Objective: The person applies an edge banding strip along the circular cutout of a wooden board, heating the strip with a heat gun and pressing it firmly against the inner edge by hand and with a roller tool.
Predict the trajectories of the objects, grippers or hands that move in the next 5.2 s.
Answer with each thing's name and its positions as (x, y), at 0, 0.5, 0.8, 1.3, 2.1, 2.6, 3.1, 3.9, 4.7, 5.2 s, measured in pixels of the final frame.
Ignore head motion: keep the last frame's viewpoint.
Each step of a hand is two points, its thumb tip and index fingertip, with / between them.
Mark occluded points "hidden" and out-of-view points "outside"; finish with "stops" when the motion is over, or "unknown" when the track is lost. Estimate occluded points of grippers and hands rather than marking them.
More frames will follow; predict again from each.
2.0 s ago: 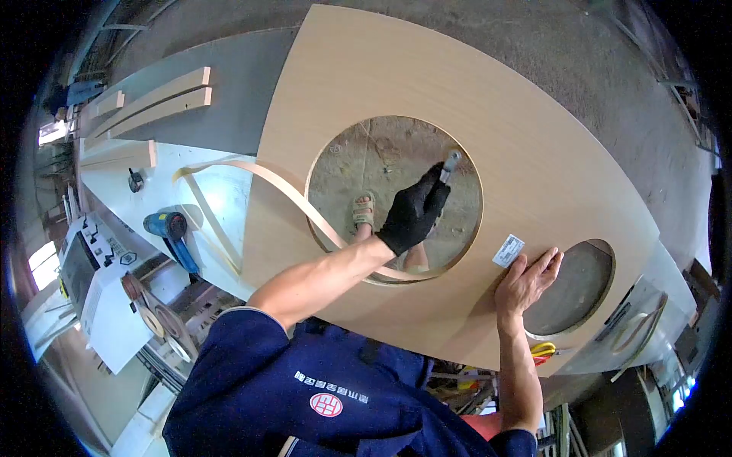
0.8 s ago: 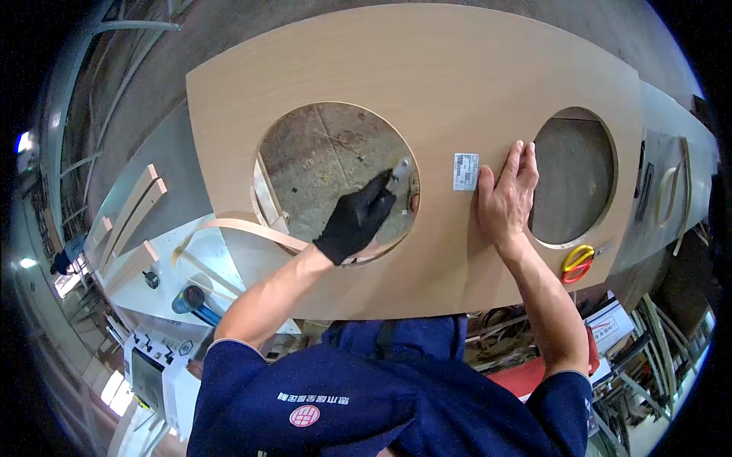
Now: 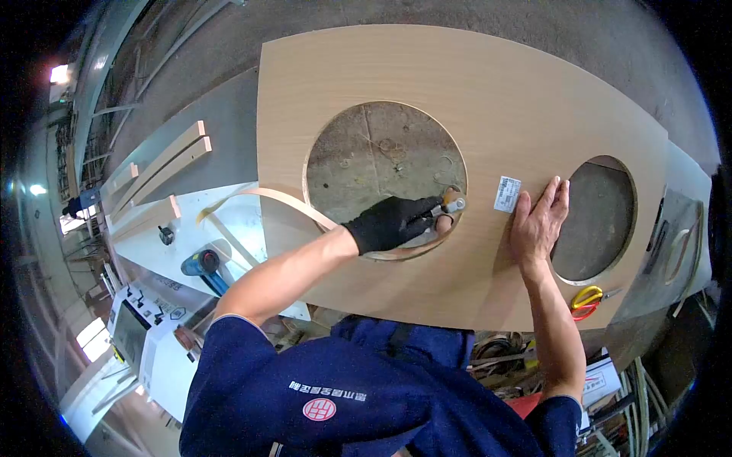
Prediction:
hand roller with yellow wheel: (447, 207) (414, 247) (306, 239) (241, 257) (236, 271) (234, 278) stops
beige edge banding strip: (300, 206) (300, 206) (300, 206) (300, 206) (300, 206) (250, 213) (279, 167) (296, 190) (304, 198) (300, 196)
left hand: (432, 225)/(440, 205) (395, 259)/(408, 237) (309, 265)/(300, 243) (255, 272)/(240, 263) (234, 250)/(217, 247) (143, 197)/(138, 184) (324, 231)/(328, 215) (360, 262)/(363, 258) (409, 271)/(414, 253) (380, 281)/(387, 256)
right hand: (524, 194)/(558, 177) (526, 194)/(560, 179) (531, 199)/(563, 181) (416, 276)/(410, 247) (356, 266)/(360, 231) (366, 269)/(365, 254) (366, 267)/(375, 263) (408, 276)/(414, 255) (427, 290)/(437, 264) (413, 295)/(422, 264)

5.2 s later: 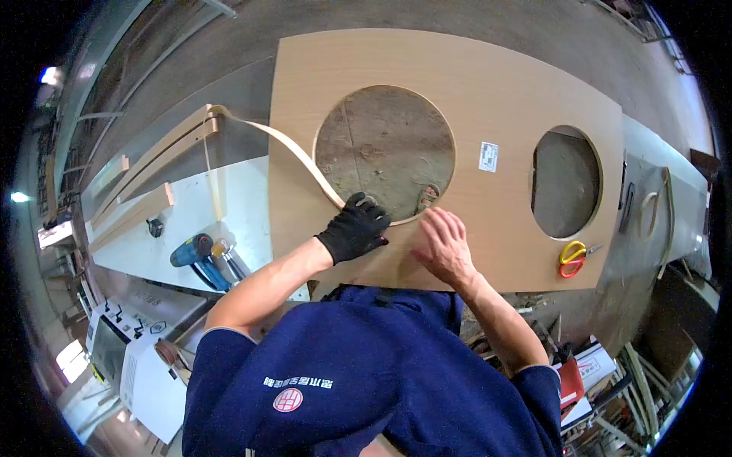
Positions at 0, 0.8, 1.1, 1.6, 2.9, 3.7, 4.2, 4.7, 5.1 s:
blue heat gun: (193, 251) (193, 251) (193, 251) (197, 250) (174, 187) (317, 179) (321, 178) (338, 175) (352, 163)
beige edge banding strip: (309, 165) (292, 150) (304, 153) (289, 144) (284, 160) (270, 148) (272, 147) (280, 153) (279, 155)
left hand: (382, 245)/(388, 220) (322, 228)/(315, 202) (251, 260)/(239, 247) (219, 273)/(216, 278) (173, 245)/(174, 234) (295, 207)/(297, 206) (299, 208)/(299, 206) (316, 205)/(319, 205) (333, 193)/(334, 195)
right hand: (416, 252)/(423, 218) (342, 259)/(350, 219) (347, 260)/(352, 219) (335, 271)/(342, 218) (337, 266)/(340, 219) stops

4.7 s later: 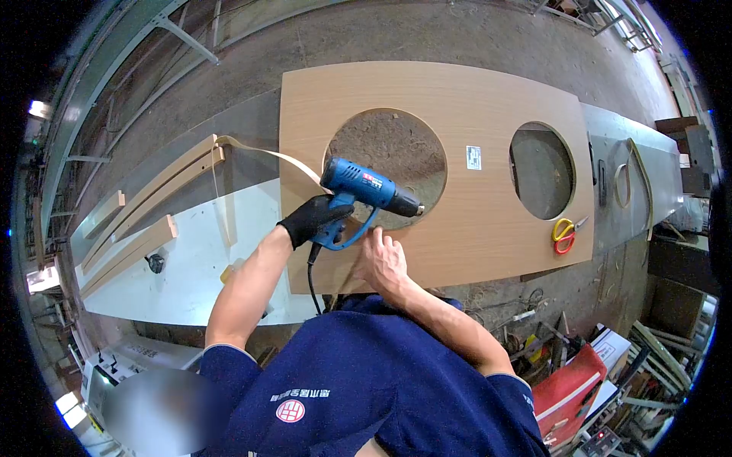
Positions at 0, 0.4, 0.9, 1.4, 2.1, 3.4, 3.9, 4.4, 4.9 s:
blue heat gun: (365, 185) (375, 176) (379, 164) (383, 163) (382, 157) (381, 168) (375, 175) (365, 173) (361, 174)
left hand: (350, 208)/(348, 212) (362, 200)/(360, 205) (373, 186)/(369, 192) (374, 186)/(370, 192) (377, 181)/(373, 186) (367, 194)/(363, 196) (356, 203)/(351, 201) (344, 200)/(338, 195) (334, 198)/(332, 192)
right hand: (364, 270)/(369, 231) (362, 271)/(368, 228) (361, 273)/(367, 228) (361, 272)/(367, 227) (363, 271)/(367, 226) (365, 268)/(369, 226) (363, 269)/(369, 224) (364, 271)/(371, 226) (374, 256)/(372, 223)

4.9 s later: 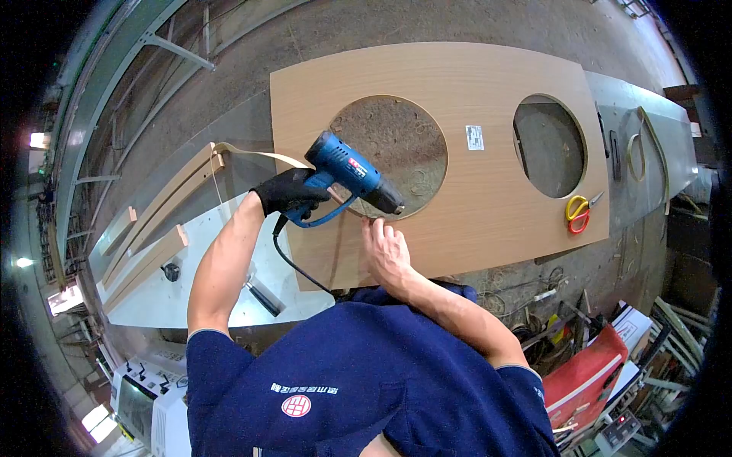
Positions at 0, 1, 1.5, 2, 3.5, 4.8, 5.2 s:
blue heat gun: (349, 169) (348, 171) (354, 168) (359, 167) (373, 157) (376, 143) (379, 146)
left hand: (326, 196)/(325, 189) (327, 199)/(325, 192) (334, 197)/(330, 190) (338, 197)/(336, 188) (357, 187)/(355, 184) (367, 172)/(365, 174) (369, 175)/(364, 178)

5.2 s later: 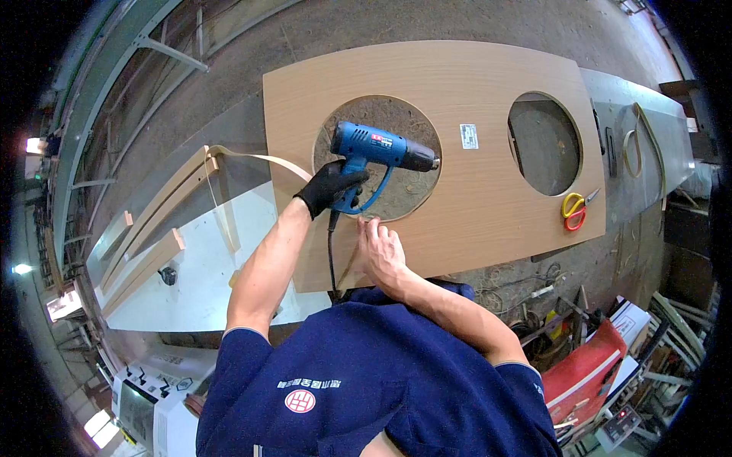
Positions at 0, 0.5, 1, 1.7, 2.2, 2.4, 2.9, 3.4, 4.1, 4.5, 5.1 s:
hand roller with yellow wheel: (234, 279) (234, 279) (234, 279) (234, 279) (234, 279) (234, 279) (234, 279) (234, 279) (352, 197) (408, 173) (424, 179)
blue heat gun: (376, 146) (373, 155) (364, 165) (345, 173) (367, 155) (367, 151) (188, 286) (201, 281) (212, 270) stops
beige edge banding strip: (295, 169) (294, 167) (293, 165) (291, 165) (295, 168) (297, 170) (301, 171) (310, 178) (304, 174) (301, 168) (311, 173)
left hand: (367, 176)/(361, 178) (358, 182)/(357, 182) (345, 195)/(341, 190) (324, 202)/(323, 196) (358, 187)/(355, 187) (360, 182)/(362, 182) (203, 316)/(205, 310) (221, 293)/(204, 300) (331, 215)/(336, 200) (391, 184)/(395, 178) (406, 190)/(410, 184)
right hand: (368, 244)/(364, 217) (368, 245)/(364, 218) (368, 245)/(366, 221) (365, 258)/(367, 217) (370, 246)/(365, 219) (371, 246)/(367, 221) (366, 265)/(364, 219) (372, 248)/(366, 216) stops

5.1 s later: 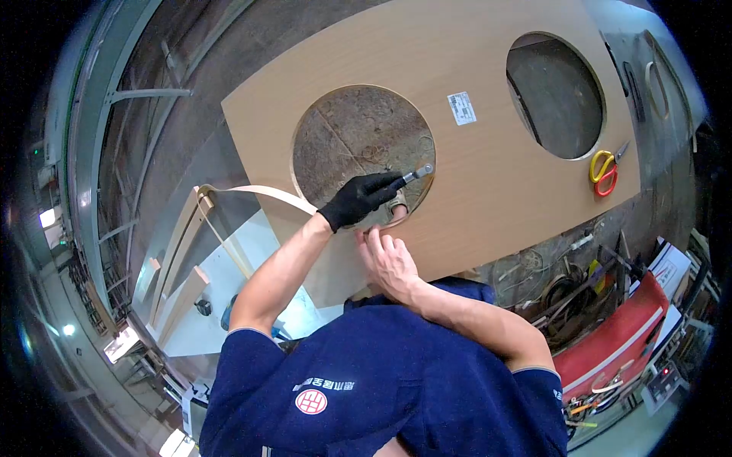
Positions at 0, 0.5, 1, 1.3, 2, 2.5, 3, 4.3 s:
hand roller with yellow wheel: (413, 176) (412, 181) (414, 164) (408, 173) (407, 178) (404, 187) (403, 192) (386, 207)
beige edge banding strip: (289, 198) (290, 197) (289, 197) (288, 198) (288, 196) (288, 189) (287, 188) (280, 182)
left hand: (395, 191)/(401, 179) (391, 193)/(401, 180) (399, 185)/(408, 173) (397, 188)/(408, 176) (391, 192)/(405, 176) (385, 198)/(399, 185) (383, 201)/(396, 189) (361, 210)/(378, 201)
right hand: (374, 257)/(364, 230) (373, 257)/(363, 231) (373, 258)/(364, 227) (374, 258)/(364, 227) (373, 247)/(368, 223) (376, 230)/(378, 225) (375, 231)/(379, 228) (379, 242)/(375, 217)

